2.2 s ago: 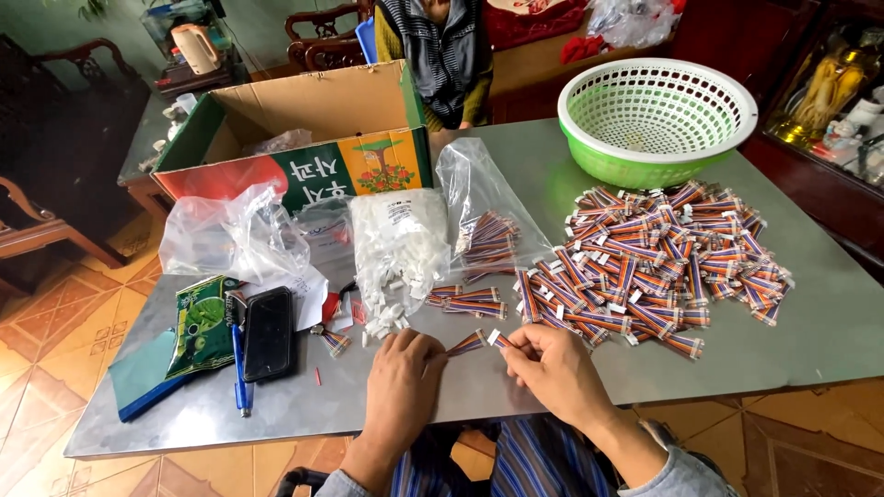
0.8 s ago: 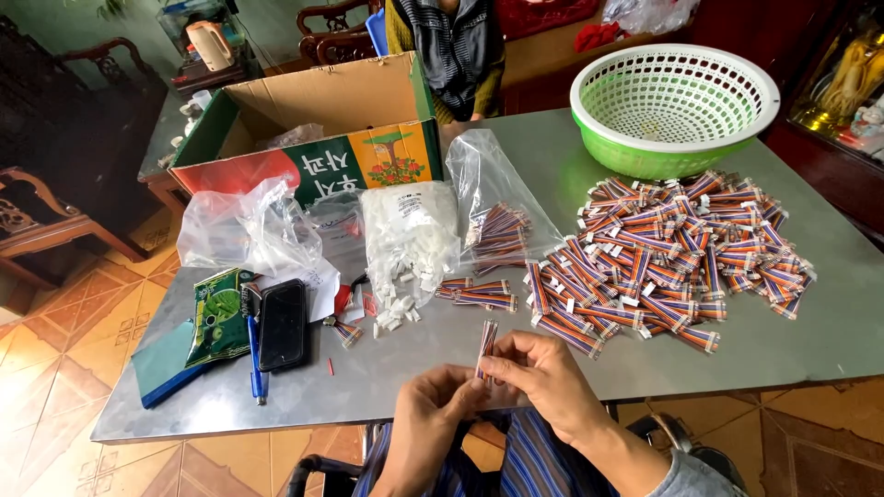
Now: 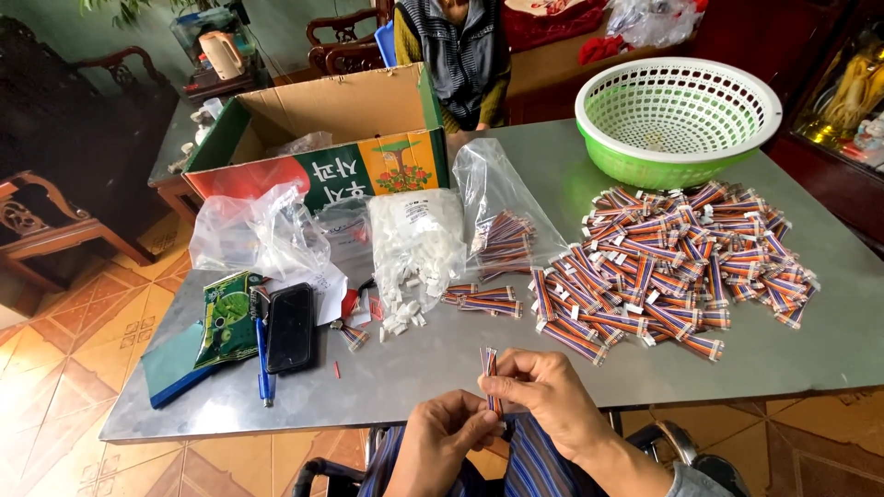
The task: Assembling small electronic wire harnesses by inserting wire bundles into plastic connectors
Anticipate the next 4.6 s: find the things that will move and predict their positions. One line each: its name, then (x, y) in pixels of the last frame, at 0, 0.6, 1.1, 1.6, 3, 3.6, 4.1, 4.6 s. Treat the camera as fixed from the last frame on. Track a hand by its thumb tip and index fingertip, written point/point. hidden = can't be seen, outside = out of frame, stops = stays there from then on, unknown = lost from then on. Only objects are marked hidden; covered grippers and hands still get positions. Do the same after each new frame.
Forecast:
orange and blue striped wire bundle: (492, 382) (490, 386) (490, 394) (498, 408) (511, 363) (516, 366) stops
small white plastic connector: hidden hidden hidden hidden (391, 336) (472, 356) (482, 354) (484, 357)
left hand: (494, 413)/(495, 419) (485, 368)/(485, 374) (487, 372)/(484, 382) (491, 377)/(482, 386) (392, 347)/(400, 340) (470, 356)/(471, 348) (475, 350)/(487, 341) (477, 353)/(488, 344)
right hand: (481, 382)/(491, 393) (479, 380)/(497, 403) (475, 390)/(497, 406) (473, 402)/(471, 404) (500, 359)/(510, 376) (501, 361)/(495, 373) (501, 363)/(502, 379) (503, 363)/(502, 380)

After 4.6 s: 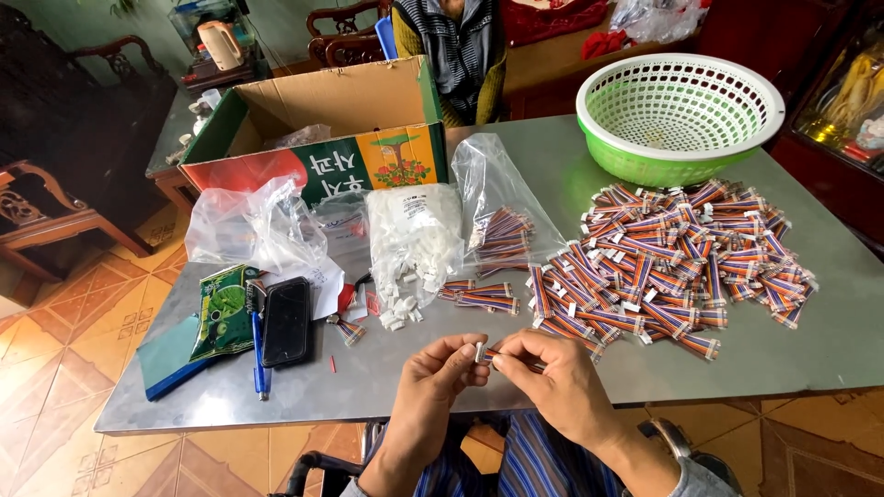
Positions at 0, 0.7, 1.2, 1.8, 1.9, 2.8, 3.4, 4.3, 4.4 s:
orange and blue striped wire bundle: (515, 362) (512, 366) (496, 365) (498, 364) (500, 365) (501, 368) (500, 373) (506, 370) (508, 371)
small white plastic connector: (479, 352) (475, 357) (461, 358) (464, 360) (465, 360) (467, 364) (470, 364) (473, 365) (477, 365)
left hand: (473, 348)/(484, 339) (467, 352)/(480, 345) (454, 352)/(466, 346) (458, 355)/(468, 351) (459, 354)/(470, 350) (462, 363)/(471, 353) (466, 362)/(473, 355) stops
right hand: (498, 358)/(497, 375) (490, 359)/(497, 374) (475, 359)/(481, 370) (477, 364)/(489, 382) (481, 364)/(487, 383) (490, 371)/(496, 389) (492, 364)/(500, 380) (489, 370)/(502, 389) (488, 370)/(502, 388)

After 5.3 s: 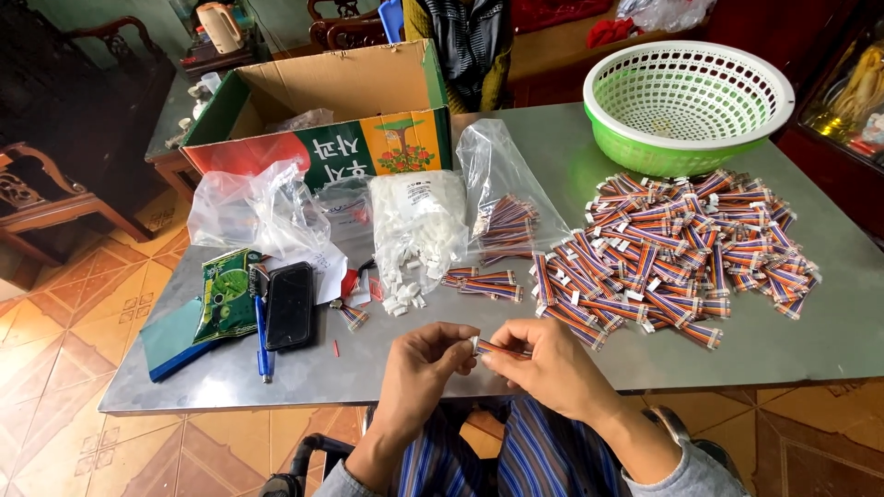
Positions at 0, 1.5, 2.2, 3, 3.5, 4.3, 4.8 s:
orange and blue striped wire bundle: (506, 351) (502, 354) (501, 359) (496, 356) (502, 357) (557, 323) (529, 343)
small white plastic connector: (475, 345) (473, 351) (473, 355) (470, 350) (495, 333) (533, 307) (504, 328)
small bunch of striped wire bundles: (488, 286) (488, 286) (488, 286) (488, 286) (488, 286) (475, 292) (467, 299)
left hand: (471, 342)/(478, 336) (468, 345)/(477, 342) (465, 341)/(471, 356) (463, 338)/(464, 361) (468, 337)/(468, 359) (488, 323)/(489, 315) (489, 323)/(495, 326)
right hand: (484, 355)/(491, 371) (480, 353)/(484, 364) (478, 353)/(480, 365) (472, 356)/(479, 369) (478, 352)/(498, 374) (538, 317)/(544, 337) (510, 342)/(512, 345)

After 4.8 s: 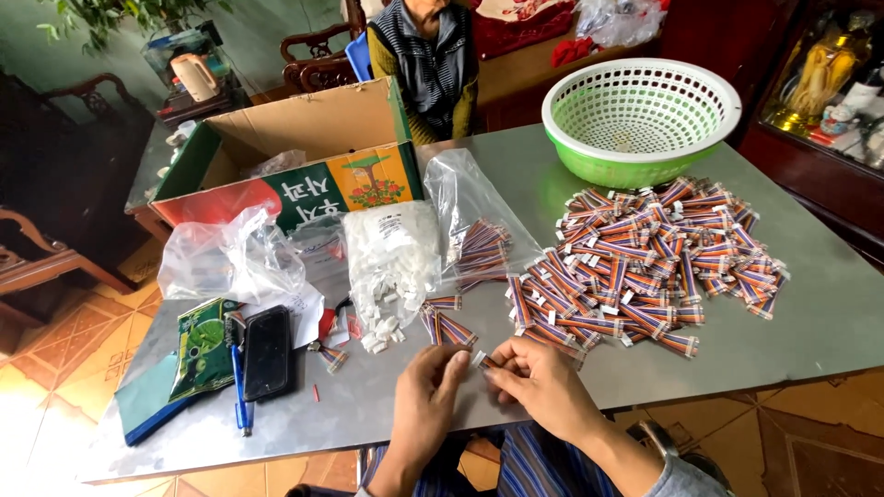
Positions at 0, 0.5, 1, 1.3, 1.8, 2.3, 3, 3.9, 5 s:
orange and blue striped wire bundle: (506, 371) (498, 394) (541, 326) (547, 322) hidden hidden hidden hidden hidden
small white plastic connector: (479, 359) (474, 368) (515, 315) (520, 311) hidden hidden hidden hidden hidden
orange and blue striped wire bundle: hidden hidden hidden (436, 334) (456, 349) (464, 367) (463, 408) (473, 390) (487, 374)
left hand: (464, 356)/(471, 357) (468, 363)/(465, 380) (451, 360)/(422, 355) (426, 350)/(422, 367) (455, 373)/(463, 388) (463, 396)/(466, 407) (445, 394)/(451, 393) (447, 374)/(444, 395) (410, 352)/(405, 353)
right hand: (487, 372)/(490, 375) (483, 371)/(488, 390) (518, 324)/(528, 302) (530, 329)/(524, 314) (453, 374)/(451, 371) (454, 387)/(459, 399) (450, 401)/(461, 409) (452, 390)/(452, 398) (473, 370)/(475, 385)

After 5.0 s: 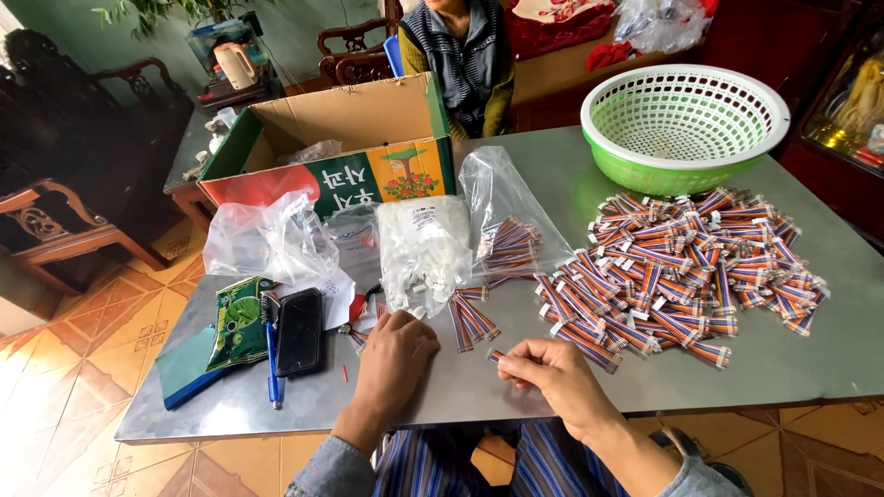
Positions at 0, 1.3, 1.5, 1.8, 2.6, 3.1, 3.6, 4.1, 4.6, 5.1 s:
left hand: (437, 341)/(432, 341) (478, 352)/(488, 341) (480, 356)/(488, 345) (482, 361)/(490, 352) (480, 371)/(486, 359) (477, 367)/(485, 357) (478, 366)/(485, 356) (471, 359)/(478, 381) (483, 367)/(490, 379) (480, 363)/(484, 382)
right hand: (500, 361)/(502, 376) (505, 360)/(504, 374) (502, 363)/(510, 379) (503, 367)/(515, 388) (494, 370)/(498, 386) (496, 378)/(509, 390) (494, 375)/(499, 388) (484, 376)/(484, 383) (491, 370)/(496, 389) (488, 376)/(496, 393)

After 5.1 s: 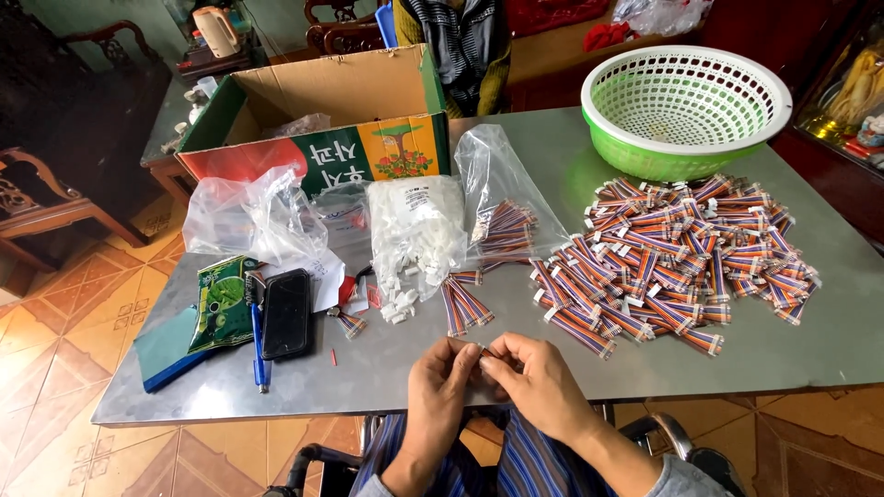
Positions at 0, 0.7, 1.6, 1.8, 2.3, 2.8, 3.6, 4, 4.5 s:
orange and blue striped wire bundle: (504, 360) (551, 315) hidden hidden hidden hidden hidden hidden hidden
orange and blue striped wire bundle: hidden hidden (451, 272) (485, 318) (492, 337) (500, 359) (497, 394) (507, 371) (507, 349)
left hand: (474, 346)/(478, 365) (473, 333)/(457, 314) (431, 293)/(434, 277) (480, 350)/(466, 328) (485, 363)/(465, 332) (494, 385)/(472, 334) (492, 364)/(486, 372) (481, 353)/(474, 366) (441, 342)/(426, 323)
right hand: (482, 359)/(490, 377) (530, 311)/(534, 326) (501, 327)/(506, 332) (483, 346)/(477, 348) (481, 358)/(482, 368) (489, 349)/(502, 367) (475, 380)/(491, 392) (478, 369)/(493, 386) (497, 347)/(495, 359)

